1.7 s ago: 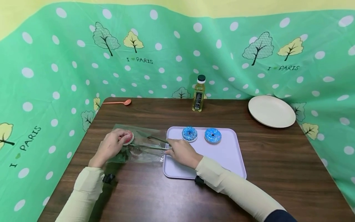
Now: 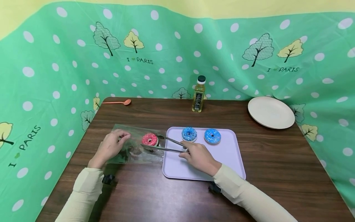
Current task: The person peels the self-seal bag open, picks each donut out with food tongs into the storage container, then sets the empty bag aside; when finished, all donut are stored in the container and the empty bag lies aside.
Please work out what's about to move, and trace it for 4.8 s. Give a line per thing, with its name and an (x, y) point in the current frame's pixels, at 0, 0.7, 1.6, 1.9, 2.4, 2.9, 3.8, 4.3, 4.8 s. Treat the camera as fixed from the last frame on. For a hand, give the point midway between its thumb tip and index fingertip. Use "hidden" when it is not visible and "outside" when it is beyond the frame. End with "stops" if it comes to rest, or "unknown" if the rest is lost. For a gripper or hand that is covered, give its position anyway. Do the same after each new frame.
metal food tongs: (171, 145) (189, 148) (212, 158) (221, 160) (232, 164) (237, 167) (232, 164) (227, 161) (221, 158)
red sprinkled donut: (150, 140) (169, 142) (188, 149) (198, 151) (209, 154) (213, 157) stops
right hand: (185, 150) (208, 155) (231, 167) (242, 171) (255, 176) (260, 179) (254, 173) (249, 169) (242, 164)

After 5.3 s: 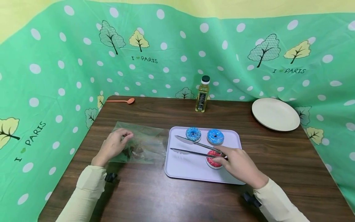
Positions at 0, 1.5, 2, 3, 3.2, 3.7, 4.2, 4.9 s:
metal food tongs: (199, 149) (152, 147) (146, 147) (141, 148) (141, 148) (144, 146) (141, 147) (150, 147)
blue sprinkled donut: hidden hidden hidden hidden hidden hidden (122, 149) (128, 147)
right hand: (219, 155) (170, 150) (161, 147) (155, 153) (155, 151) (159, 147) (155, 148) (164, 148)

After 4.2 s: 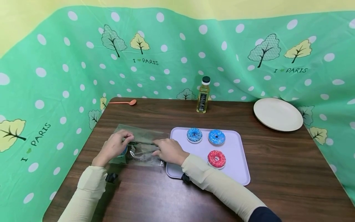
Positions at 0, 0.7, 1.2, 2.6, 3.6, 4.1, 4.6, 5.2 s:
metal food tongs: (143, 148) (151, 148) (160, 148) (201, 156) (217, 165) (216, 162) (227, 155) (253, 147)
blue sprinkled donut: (124, 150) (130, 148) (139, 147) (178, 149) (191, 156) stops
right hand: (156, 149) (165, 148) (177, 150) (221, 163) (239, 171) (238, 170) (247, 165) (268, 161)

